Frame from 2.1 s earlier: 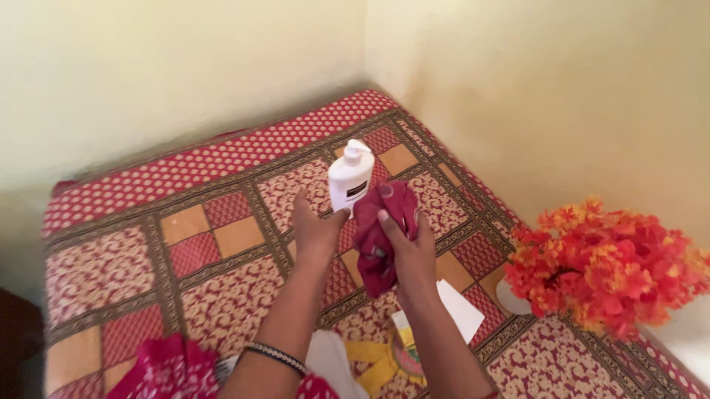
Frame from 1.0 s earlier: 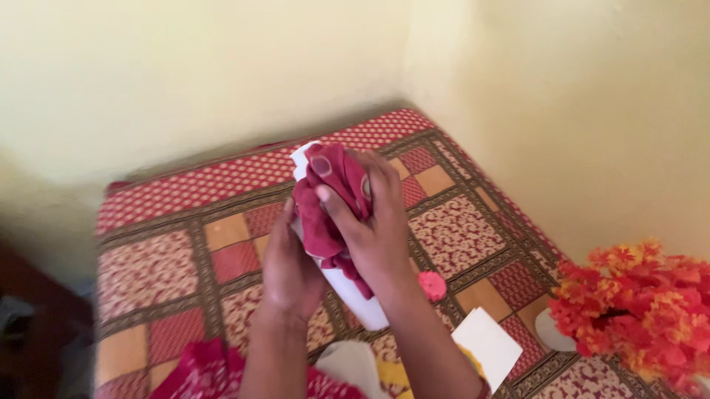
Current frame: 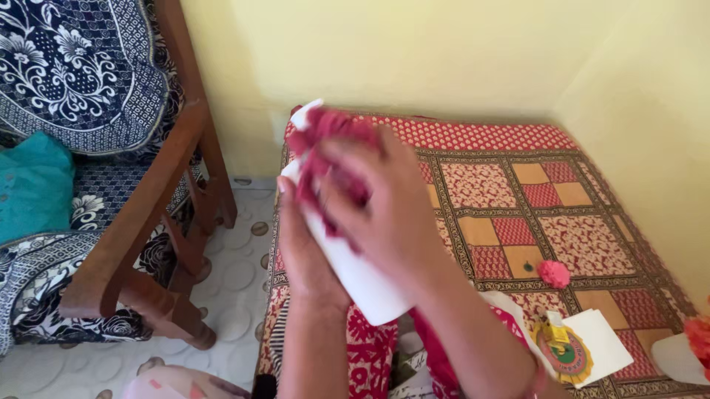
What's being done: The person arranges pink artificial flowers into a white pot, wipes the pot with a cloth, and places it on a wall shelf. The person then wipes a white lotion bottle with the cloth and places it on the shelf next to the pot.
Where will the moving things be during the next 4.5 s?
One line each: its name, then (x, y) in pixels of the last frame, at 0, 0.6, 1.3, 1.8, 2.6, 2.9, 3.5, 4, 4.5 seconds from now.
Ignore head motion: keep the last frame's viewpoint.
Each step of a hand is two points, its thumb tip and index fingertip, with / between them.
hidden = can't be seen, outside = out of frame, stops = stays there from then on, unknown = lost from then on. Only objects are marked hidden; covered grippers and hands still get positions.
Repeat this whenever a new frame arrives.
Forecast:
white pump lotion bottle: (342, 246) (312, 177) (327, 221) (337, 142) (367, 238) (339, 243) (339, 225) (339, 154) (355, 212)
maroon patterned cloth: (331, 164) (318, 230) (369, 199) (322, 181) (389, 166) (364, 192) (372, 182) (364, 217) (343, 121)
left hand: (281, 183)/(328, 155) (257, 194)/(312, 166) (276, 193)/(326, 162) (302, 218)/(328, 176) (298, 207)/(341, 174) (287, 213)/(337, 189) (262, 198)/(308, 164) (306, 211)/(350, 184) (319, 202)/(354, 173)
right hand: (319, 185)/(326, 144) (309, 264)/(310, 225) (350, 213)/(359, 178) (311, 229)/(308, 192) (381, 147)/(364, 135) (356, 220)/(360, 191) (361, 185)/(361, 155) (348, 241)/(353, 211) (329, 145)/(335, 113)

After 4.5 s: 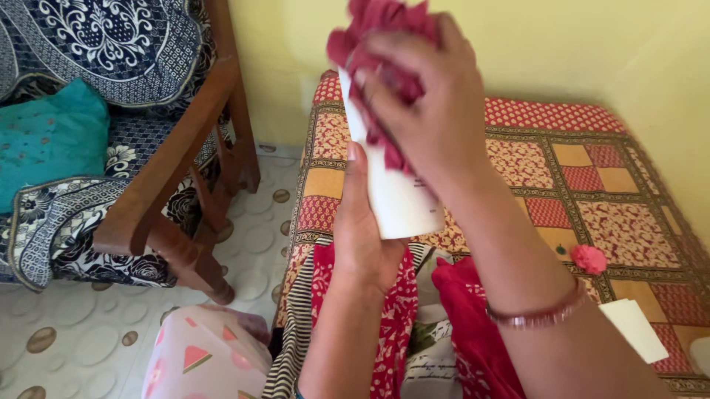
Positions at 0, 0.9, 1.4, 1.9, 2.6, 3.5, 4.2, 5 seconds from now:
white pump lotion bottle: (386, 166) (349, 126) (383, 227) (328, 123) (363, 132) (387, 137) (458, 151) (440, 187)
maroon patterned cloth: (383, 67) (406, 110) (326, 121) (384, 133) (419, 104) (452, 139) (521, 86) (492, 81)
left hand: (350, 154)/(387, 130) (308, 152)/(349, 125) (330, 164)/(368, 131) (305, 160)/(349, 131) (332, 164)/(364, 138) (344, 150)/(362, 126) (436, 154)/(461, 156) (415, 152)/(448, 143)
right hand: (366, 92)/(375, 57) (401, 105)/(406, 79) (303, 153)/(312, 115) (367, 144)/(381, 116) (410, 94)/(417, 65) (464, 101)/(448, 87) (505, 85)/(521, 52) (470, 95)/(493, 54)

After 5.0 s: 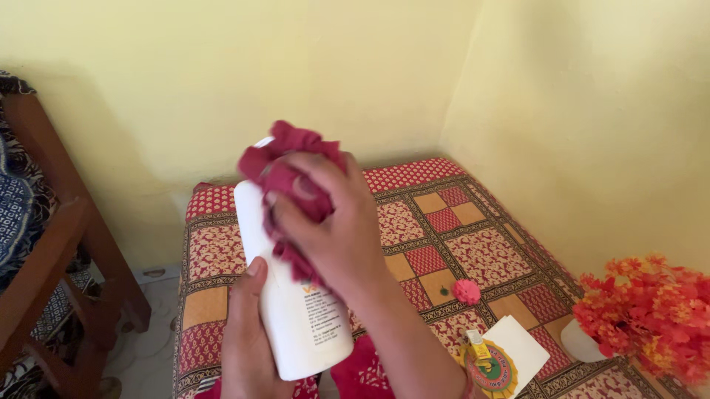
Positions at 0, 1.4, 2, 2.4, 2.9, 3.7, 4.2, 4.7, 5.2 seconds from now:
white pump lotion bottle: (291, 283) (242, 218) (265, 226) (269, 226) (308, 256) (303, 261) (330, 266) (314, 290) (300, 356)
maroon patterned cloth: (294, 188) (337, 250) (348, 247) (349, 240) (356, 246) (344, 245) (361, 251) (339, 257) (293, 271)
left hand: (254, 258)/(290, 237) (228, 202)/(235, 182) (266, 218)/(264, 208) (272, 218)/(269, 208) (308, 268)/(300, 238) (304, 233)/(297, 217) (332, 252)/(297, 218) (332, 261)/(315, 243) (304, 300)/(297, 288)
right hand: (277, 205)/(287, 167) (311, 264)/(330, 248) (324, 249)/(341, 243) (326, 251)/(341, 245) (364, 231)/(364, 214) (337, 244)/(347, 222) (359, 237)/(364, 220) (334, 250)/(338, 234) (296, 286)/(297, 267)

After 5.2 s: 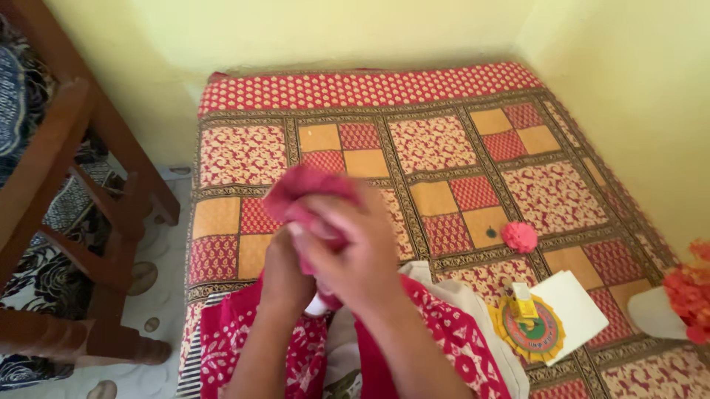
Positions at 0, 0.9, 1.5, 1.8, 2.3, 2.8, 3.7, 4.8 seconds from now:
white pump lotion bottle: (318, 301) (299, 243) (283, 226) (305, 228) (315, 236) (322, 236) (318, 224) (303, 200)
maroon patterned cloth: (311, 211) (345, 230) (312, 227) (337, 235) (343, 232) (345, 234) (343, 205) (332, 213)
left hand: (326, 239)/(320, 225) (317, 224)/(287, 209) (288, 223)/(279, 202) (307, 232)/(301, 203) (319, 228)/(309, 200) (325, 228)/(311, 203) (332, 223)/(308, 216) (307, 206)/(303, 188)
right hand: (313, 230)/(316, 205) (356, 185)/(348, 182) (309, 214)/(311, 200) (328, 190)/(319, 186) (336, 196)/(339, 178) (344, 193)/(338, 174) (334, 207)/(327, 189) (347, 180)/(344, 166)

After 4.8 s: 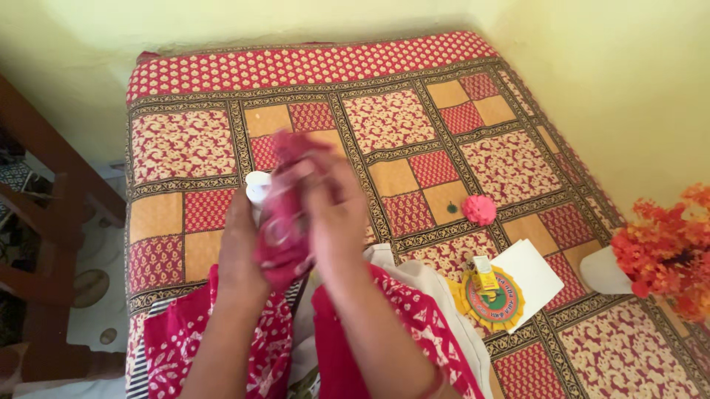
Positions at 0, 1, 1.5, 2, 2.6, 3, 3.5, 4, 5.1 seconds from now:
white pump lotion bottle: (259, 197) (256, 202) (253, 189) (264, 203) (265, 203) (268, 205) (264, 204) (266, 201) (267, 212)
maroon patterned cloth: (288, 211) (287, 219) (280, 217) (304, 212) (293, 210) (300, 211) (295, 207) (296, 210) (302, 220)
left hand: (262, 204)/(259, 184) (264, 214)/(246, 179) (269, 206)/(253, 185) (274, 198)/(258, 173) (267, 214)/(253, 176) (272, 215)/(255, 183) (265, 215)/(249, 182) (268, 208)/(250, 178) (277, 203)/(267, 171)
right hand: (301, 173)/(299, 158) (282, 197)/(287, 179) (275, 216)/(271, 196) (311, 179)/(301, 165) (291, 202)/(296, 184) (289, 206)/(297, 194) (291, 194)/(294, 185) (292, 194)/(296, 183) (300, 193)/(300, 179)

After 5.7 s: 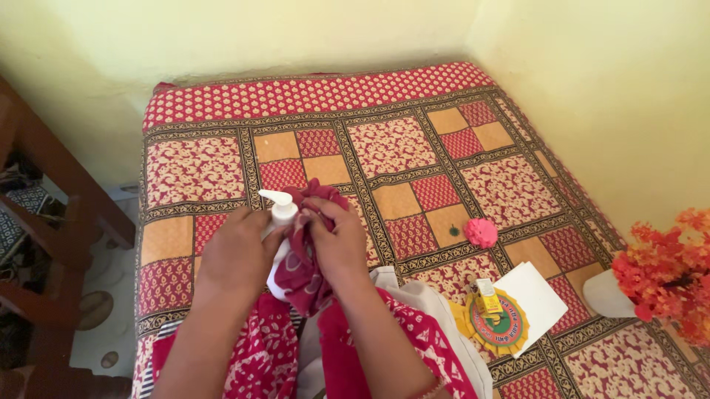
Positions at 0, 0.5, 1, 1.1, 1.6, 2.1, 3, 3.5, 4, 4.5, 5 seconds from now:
white pump lotion bottle: (278, 235) (280, 203) (275, 200) (278, 215) (289, 232) (286, 237) (277, 228) (284, 247) (280, 241) (243, 228) (253, 213)
maroon patterned cloth: (307, 246) (307, 220) (307, 215) (311, 219) (322, 231) (314, 244) (309, 234) (308, 254) (311, 240) (282, 250) (292, 205)
left hand: (285, 229)/(270, 219) (278, 236)/(270, 207) (283, 227)/(272, 211) (284, 232)/(273, 213) (299, 240)/(284, 219) (290, 238)/(276, 216) (281, 232)/(265, 209) (292, 245)/(283, 220) (290, 240)/(265, 223) (258, 234)/(237, 227) (266, 208)/(271, 198)
right hand: (307, 214)/(305, 202) (302, 220)/(304, 200) (301, 220)/(303, 201) (306, 220)/(310, 201) (338, 212)/(332, 200) (340, 214)/(328, 202) (300, 230)/(296, 215) (306, 214)/(298, 205) (306, 215)/(306, 204) (278, 232)/(281, 218) (277, 216)/(289, 200)

